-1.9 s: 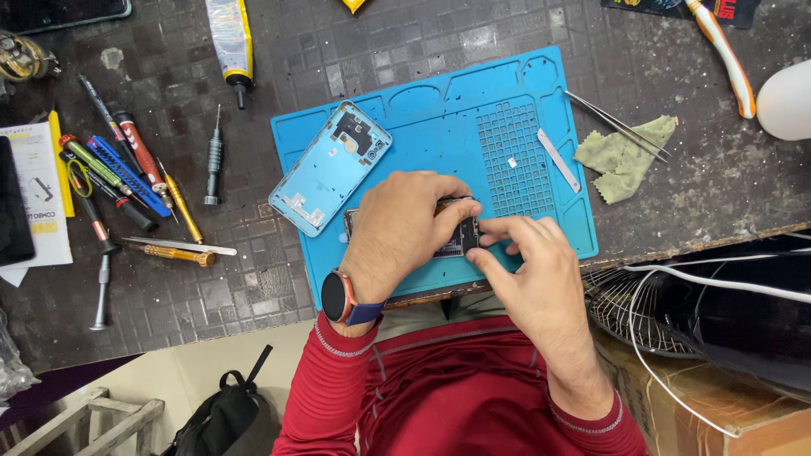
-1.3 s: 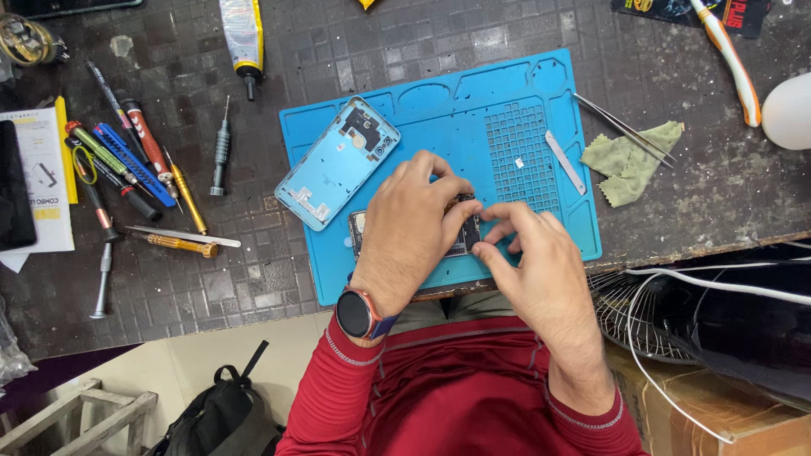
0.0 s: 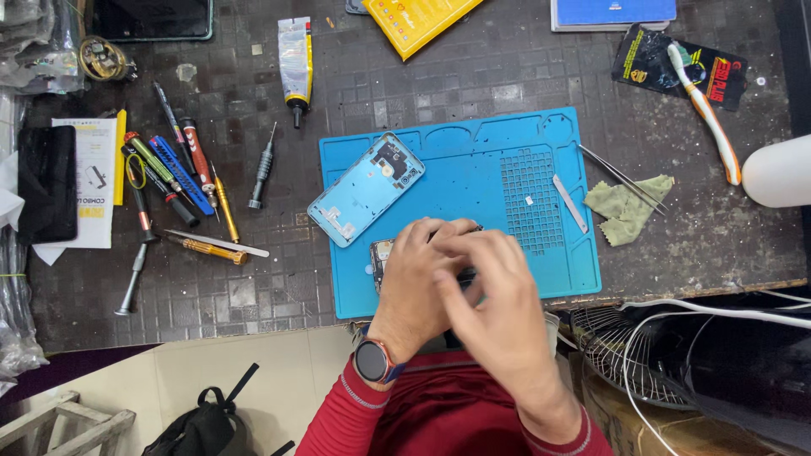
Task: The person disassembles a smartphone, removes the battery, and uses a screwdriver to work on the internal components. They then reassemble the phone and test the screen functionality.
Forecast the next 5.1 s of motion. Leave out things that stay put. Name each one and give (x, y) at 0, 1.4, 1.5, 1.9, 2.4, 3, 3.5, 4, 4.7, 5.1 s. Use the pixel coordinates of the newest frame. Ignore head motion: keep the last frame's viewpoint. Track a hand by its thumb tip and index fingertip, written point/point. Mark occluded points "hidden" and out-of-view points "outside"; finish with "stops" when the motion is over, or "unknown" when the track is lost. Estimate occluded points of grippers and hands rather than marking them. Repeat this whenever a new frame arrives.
light blue phone back cover: (366, 190) (367, 190) (367, 191) (382, 184) (470, 163) (484, 159) stops
gray precision screwdriver: (264, 170) hidden hidden hidden (505, 140) (510, 137) (492, 141) (482, 143) (568, 195) (550, 212)
opened smartphone with exposed battery: (424, 261) (432, 258) (430, 259) (432, 260) (435, 259) (436, 256) (437, 254) stops
right hand: (439, 275)/(447, 246) (413, 198)/(371, 136) (424, 201)/(375, 141) (425, 193)/(395, 131) (501, 190)/(505, 117) (491, 149)/(499, 124) (478, 151)/(481, 129) (469, 154)/(474, 134) (543, 204)/(612, 156) (527, 221)/(581, 176)

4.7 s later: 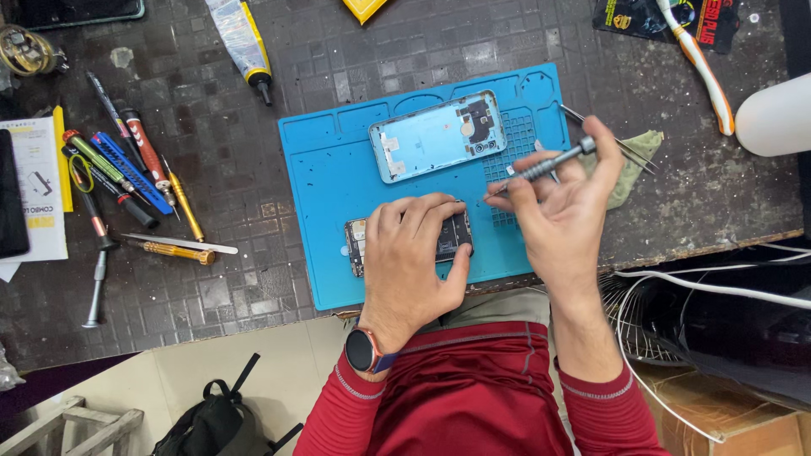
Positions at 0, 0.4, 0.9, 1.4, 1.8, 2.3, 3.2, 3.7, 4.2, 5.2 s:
gray precision screwdriver: (542, 167) (526, 186) (522, 186) (524, 186) (524, 195) (505, 218) (482, 220) (482, 220) (481, 216) (447, 152)
right hand: (517, 179)/(587, 122) (502, 198)/(556, 145) (500, 196)/(553, 145) (499, 199)/(555, 146) (495, 210)/(561, 159) (491, 242)/(484, 210) (471, 234)/(485, 199) (479, 231)/(486, 191) (475, 230)/(494, 188) (441, 168)/(459, 128)

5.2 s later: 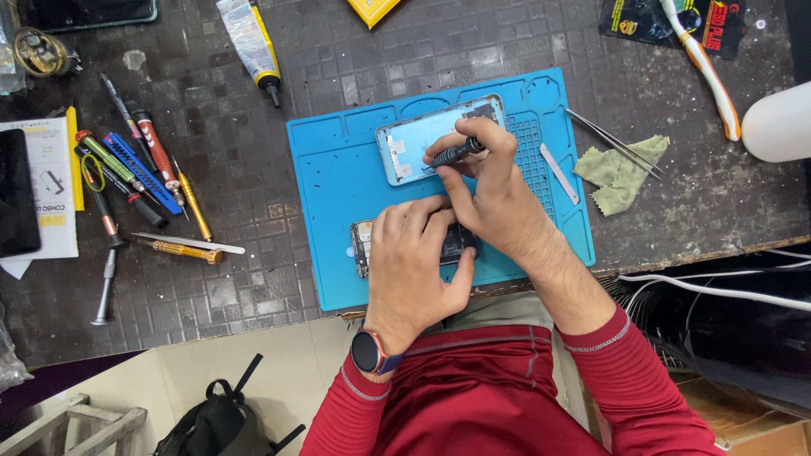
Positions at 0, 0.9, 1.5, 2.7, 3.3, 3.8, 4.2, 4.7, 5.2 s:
gray precision screwdriver: (452, 153) (529, 171) (528, 173) (478, 197) (480, 196) (481, 196) (496, 150) (476, 140) (499, 132)
right hand: (446, 169)/(465, 130) (509, 181)/(561, 130) (505, 187)/(561, 133) (487, 206)/(465, 159) (479, 214)/(453, 176) (478, 208)/(475, 157) (482, 168)/(525, 107) (467, 155)/(486, 96) (484, 147)/(535, 89)

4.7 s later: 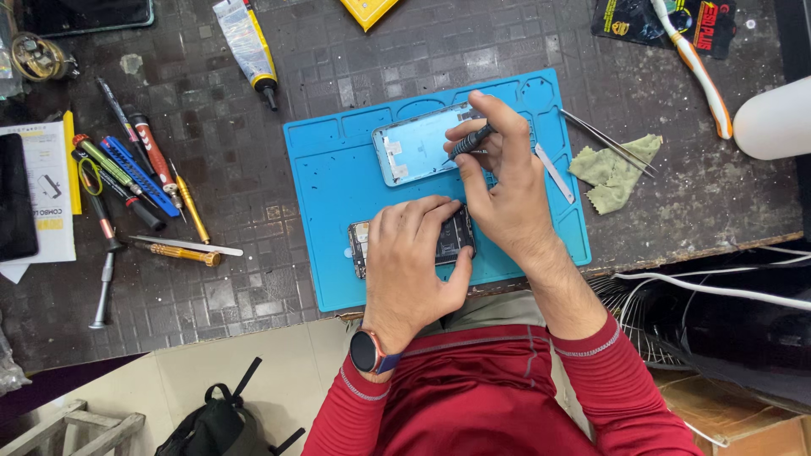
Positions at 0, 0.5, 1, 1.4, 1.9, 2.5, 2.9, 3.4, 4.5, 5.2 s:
gray precision screwdriver: (470, 141) (492, 133) (519, 182) (518, 185) (537, 180) (537, 185) (535, 182) (537, 186) (511, 212) (511, 215)
left hand: (465, 253)/(453, 206) (465, 252)/(452, 203) (463, 230)/(445, 202) (456, 228)/(451, 218) (403, 227)/(403, 220) (309, 211)/(322, 226) (272, 214)/(285, 216) (367, 231)/(361, 216) (447, 233)/(447, 222) (448, 234)/(448, 225)
right hand: (462, 156)/(479, 97) (478, 148)/(527, 91) (494, 192)/(551, 131) (493, 195)/(547, 135) (519, 183)/(574, 135) (518, 188)/(572, 140) (517, 185)/(573, 138) (518, 191)/(580, 143) (484, 223)/(543, 177) (484, 226)/(541, 181)

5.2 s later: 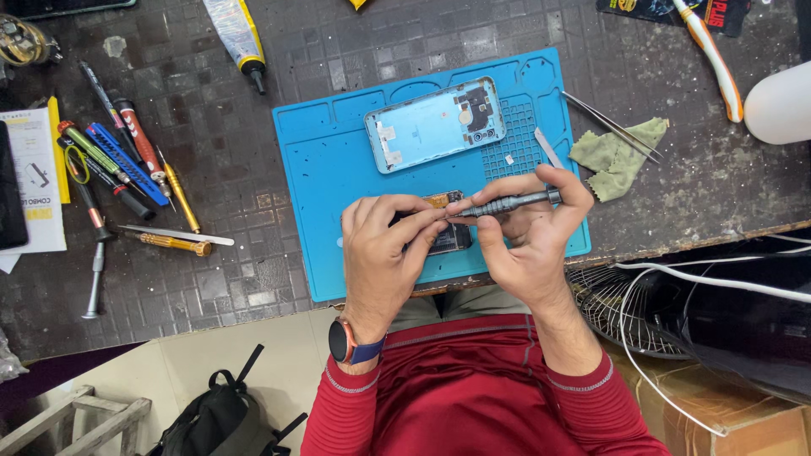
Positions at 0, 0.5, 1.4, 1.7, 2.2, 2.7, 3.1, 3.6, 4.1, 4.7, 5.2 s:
light blue phone back cover: (436, 125) (436, 125) (436, 125) (436, 125) (436, 125) (436, 125) (436, 125) (436, 125) (436, 125) (416, 139) (408, 146)
gray precision screwdriver: (504, 204) (527, 199) (487, 250) (485, 249) (482, 246) (480, 252) (479, 256) (548, 223) (537, 215) stops
left hand: (440, 224)/(440, 214) (441, 231)/(442, 201) (440, 229)/(447, 206) (441, 228)/(447, 206) (440, 229)/(447, 207) (441, 229)/(445, 207) (440, 229)/(441, 205) (441, 237)/(442, 216) (378, 199)/(353, 127) (381, 189)/(356, 96) (370, 191)/(352, 107)
right hand: (477, 216)/(535, 169) (496, 211)/(578, 171) (470, 255)/(500, 233) (493, 268)/(470, 249) (503, 274)/(488, 230) (482, 266)/(476, 252) (466, 269)/(482, 258) (522, 238)/(598, 185) (515, 229)/(584, 167) (512, 225)/(577, 165) (514, 223)/(584, 164)

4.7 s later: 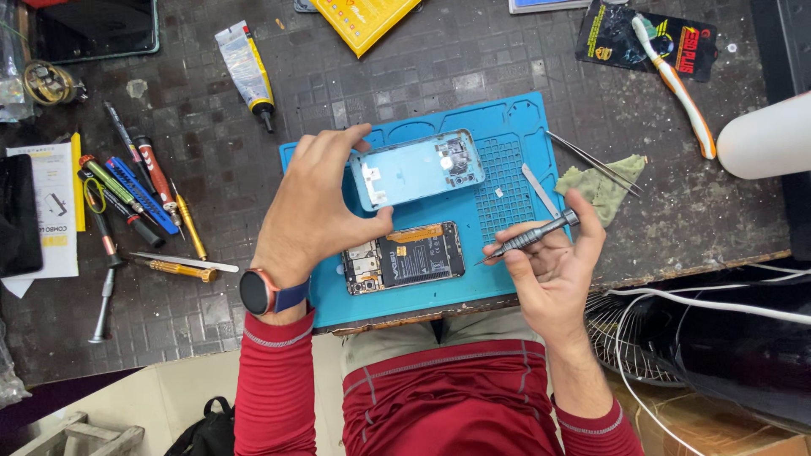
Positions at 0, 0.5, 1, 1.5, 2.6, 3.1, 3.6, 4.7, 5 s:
gray precision screwdriver: (530, 236) (530, 236) (472, 187) (434, 165) (527, 217) (513, 204) (506, 200) stops
left hand: (384, 214)/(364, 130) (374, 216)/(360, 139) (384, 222)/(376, 157) (385, 223)/(376, 159) (395, 225)/(393, 186) (401, 225)/(401, 202) (403, 226)/(403, 205) (432, 254)/(447, 236) (430, 253)/(444, 232)
right hand: (508, 250)/(567, 195) (510, 248)/(573, 194) (467, 193)/(500, 181) (436, 170)/(456, 162) (501, 231)/(566, 175) (483, 218)/(547, 163) (478, 215)/(540, 159) (482, 217)/(547, 168) (475, 220)/(540, 168)

